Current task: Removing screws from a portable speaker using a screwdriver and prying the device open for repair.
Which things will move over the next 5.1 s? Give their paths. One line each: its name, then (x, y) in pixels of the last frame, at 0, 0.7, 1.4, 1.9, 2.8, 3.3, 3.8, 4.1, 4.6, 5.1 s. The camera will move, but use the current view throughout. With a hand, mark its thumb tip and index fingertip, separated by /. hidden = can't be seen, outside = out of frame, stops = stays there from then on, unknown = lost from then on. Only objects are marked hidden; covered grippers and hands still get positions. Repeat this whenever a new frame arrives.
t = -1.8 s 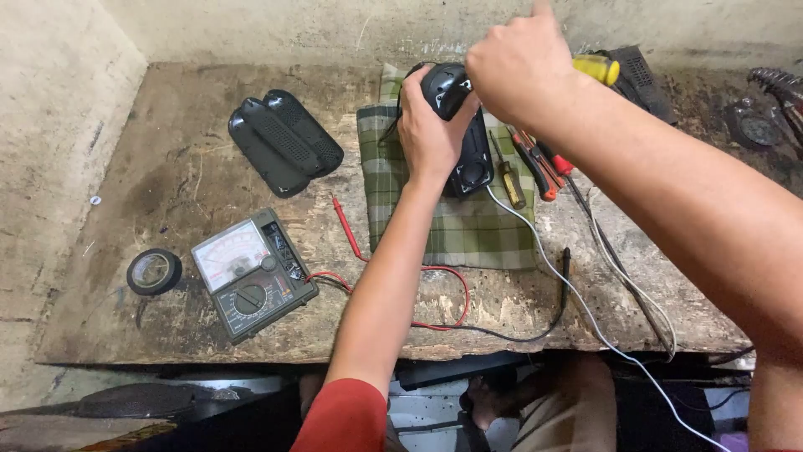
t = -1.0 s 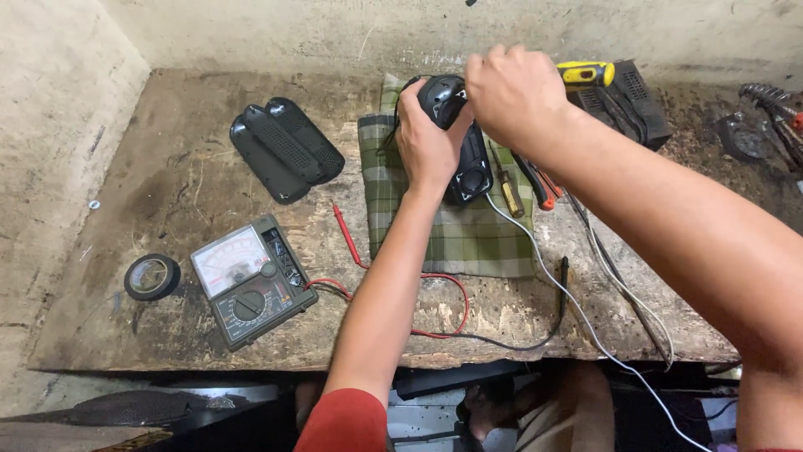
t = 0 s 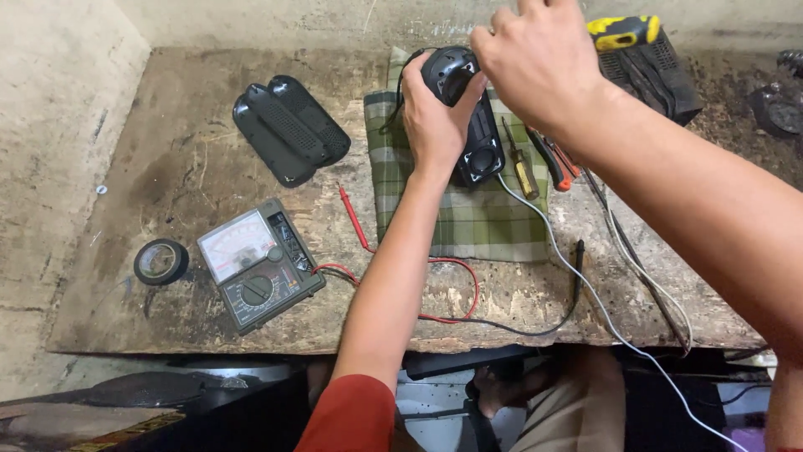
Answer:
black portable speaker: (474, 121) (441, 144) (410, 153) (410, 153) (433, 154) (465, 128) (468, 117) (475, 113) (475, 108) (478, 103)
yellow and black screwdriver: (605, 35) (512, 127) (516, 147) (499, 226) hidden hidden (578, 44) (584, 46) (554, 67) (534, 77)
left hand: (482, 76)/(427, 55) (418, 84)/(386, 94) (485, 110)/(482, 114) (226, 88)/(223, 114) (387, 101)/(364, 128) (398, 77)/(409, 73) (416, 66)/(441, 69) (425, 68)/(443, 67) (426, 67)/(446, 65) (431, 61)/(457, 48)
right hand: (499, 51)/(502, 51) (500, 131)/(507, 125) (505, 151)/(509, 139) (485, 225)/(491, 222) (484, 161)/(484, 151) (508, 163)/(511, 159) (571, 68)/(583, 29) (585, 47)/(627, 19) (553, 72)/(580, 56) (541, 86)/(563, 67)

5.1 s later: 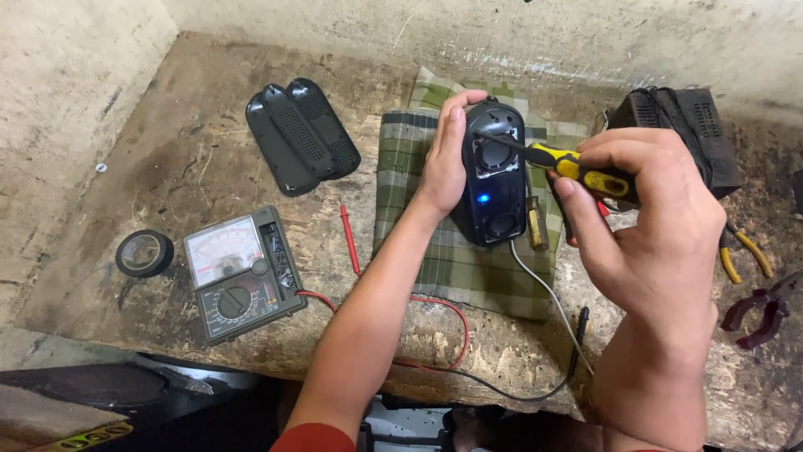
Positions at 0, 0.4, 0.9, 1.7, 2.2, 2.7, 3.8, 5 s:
black portable speaker: (493, 176) (499, 177) (466, 184) (480, 170) (487, 167) (493, 170) (473, 193) (489, 193)
yellow and black screwdriver: (560, 162) (566, 160) (531, 176) (592, 175) (557, 171) (535, 171) (527, 156) hidden
left hand: (453, 109)/(484, 97) (457, 111)/(486, 99) (439, 110)/(472, 100) (435, 104)/(476, 95) (438, 103)/(477, 97) (450, 108)/(482, 99) (438, 114)/(469, 105) (430, 109)/(456, 102)
right hand: (566, 173)/(594, 160) (558, 169)/(592, 148) (522, 201)/(531, 155) (586, 202)/(620, 159) (556, 186)/(585, 156) (545, 190)/(552, 167) (527, 141)/(586, 213) (499, 124)/(498, 132)

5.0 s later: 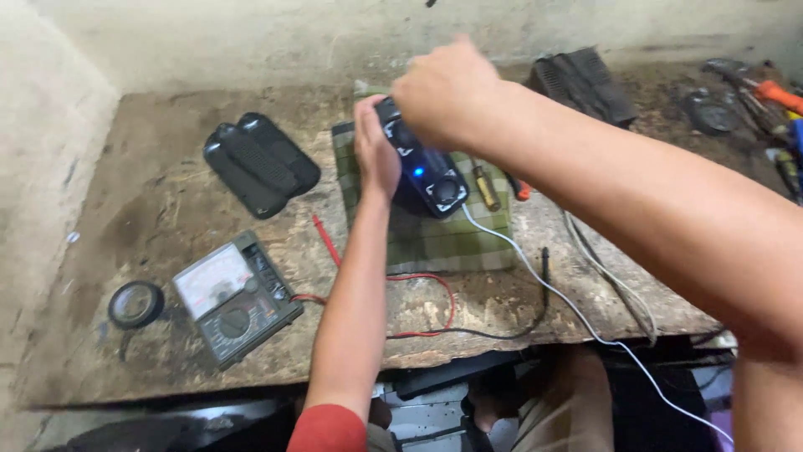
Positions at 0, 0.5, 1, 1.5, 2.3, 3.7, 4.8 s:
yellow and black screwdriver: hidden (495, 76) (477, 69) (477, 67) hidden (475, 70) (466, 66)
left hand: (365, 111)/(385, 101) (364, 109)/(383, 99) (360, 108)/(377, 101) (362, 101)/(378, 95) (374, 98)/(378, 99) (365, 108)/(382, 98) (361, 105)/(382, 100)
right hand: (420, 106)/(423, 114) (412, 116)/(417, 106) (413, 109)/(432, 101) (401, 104)/(405, 109) (426, 99)/(436, 107) (403, 106)/(425, 99) (401, 130)/(415, 113)

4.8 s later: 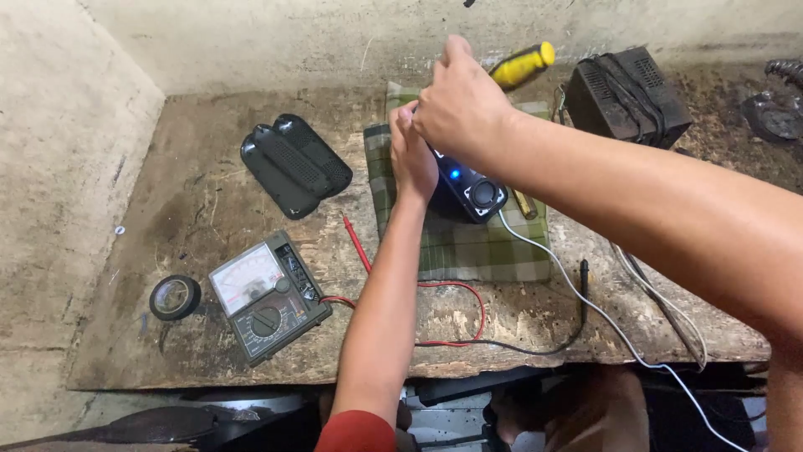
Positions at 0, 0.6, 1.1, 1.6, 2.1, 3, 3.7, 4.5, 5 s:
black portable speaker: (464, 176) (463, 175) (463, 173) (463, 172) (461, 172) (428, 181) (418, 190) (428, 187) (448, 161)
yellow and black screwdriver: (512, 72) (510, 77) (508, 64) (506, 60) (506, 61) (569, 84) (485, 129) (491, 200) (518, 220)
left hand: (401, 112)/(421, 105) (398, 109)/(422, 114) (397, 108)/(421, 112) (396, 108)/(419, 111) (398, 108)/(420, 112) (361, 147)/(373, 133) (381, 128)/(388, 145) (343, 170)/(343, 193) (415, 155)/(407, 161)
right hand: (440, 137)/(455, 119) (431, 128)/(452, 108) (430, 128)/(449, 107) (425, 128)/(452, 116) (420, 121)/(439, 114) (479, 102)/(468, 102) (480, 136)/(487, 129) (460, 206)/(471, 182) (485, 169)/(489, 175)

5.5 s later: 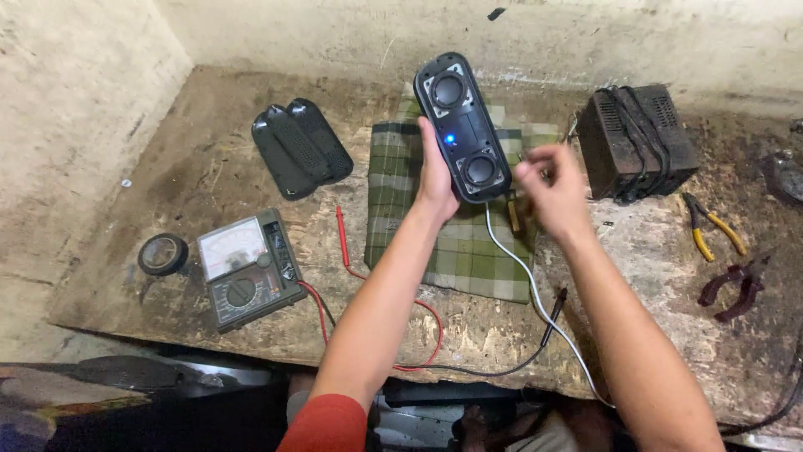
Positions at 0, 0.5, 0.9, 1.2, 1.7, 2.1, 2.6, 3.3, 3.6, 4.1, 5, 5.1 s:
yellow and black screwdriver: (542, 176) (556, 161) (546, 158) (533, 159) (524, 159) (527, 173) (543, 150) (501, 188) (498, 188) (491, 174) (517, 171) (520, 170)
left hand: (422, 114)/(469, 112) (427, 118)/(452, 119) (442, 112)/(478, 129) (436, 114)/(467, 126) (443, 114)/(471, 121) (437, 126)/(480, 137) (441, 125)/(472, 128) (437, 122)/(460, 120) (429, 116)/(463, 128) (427, 122)/(477, 128) (436, 117)/(472, 133) (432, 123)/(468, 137)
right hand: (516, 164)/(532, 154) (548, 157)/(566, 126) (533, 162)/(555, 136) (529, 179)/(538, 145) (521, 174)/(528, 144) (523, 184)/(537, 159) (544, 161)/(551, 149) (499, 199)/(522, 191) (498, 198)/(514, 194) (486, 181)/(498, 168) (476, 168)/(473, 179) (460, 176)/(464, 172)

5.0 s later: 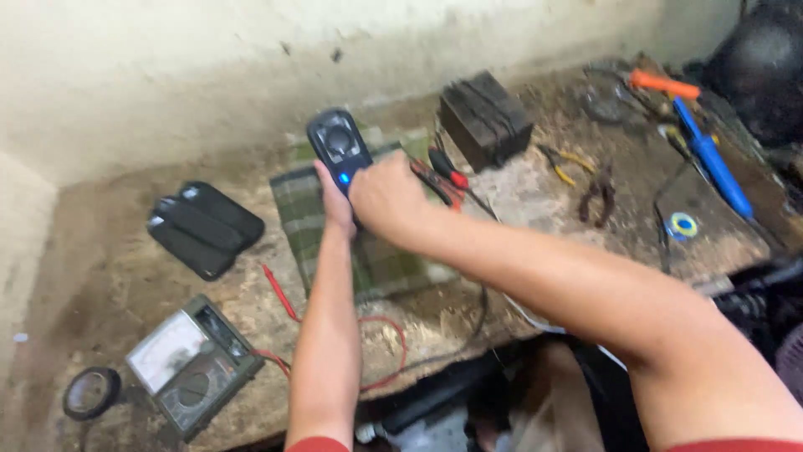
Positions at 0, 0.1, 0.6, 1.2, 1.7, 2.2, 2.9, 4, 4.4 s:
yellow and black screwdriver: (398, 173) (400, 172) (410, 168) (409, 181) (413, 178) (402, 177) (405, 177) (414, 171) (421, 148)
left hand: (317, 155)/(355, 157) (317, 161)/(354, 162) (317, 148)/(355, 151) (326, 151)/(347, 160) (327, 154)/(343, 156) (330, 146)/(352, 146) (335, 148)/(364, 148) (320, 158)/(357, 153) (350, 180)/(335, 159)
right hand: (366, 184)/(368, 194) (354, 195)/(358, 191) (351, 188)/(361, 188) (346, 183)/(350, 182) (358, 186)/(361, 185) (342, 183)/(341, 168) (344, 183)/(350, 181) (347, 181)/(350, 184) (364, 179)/(370, 182)

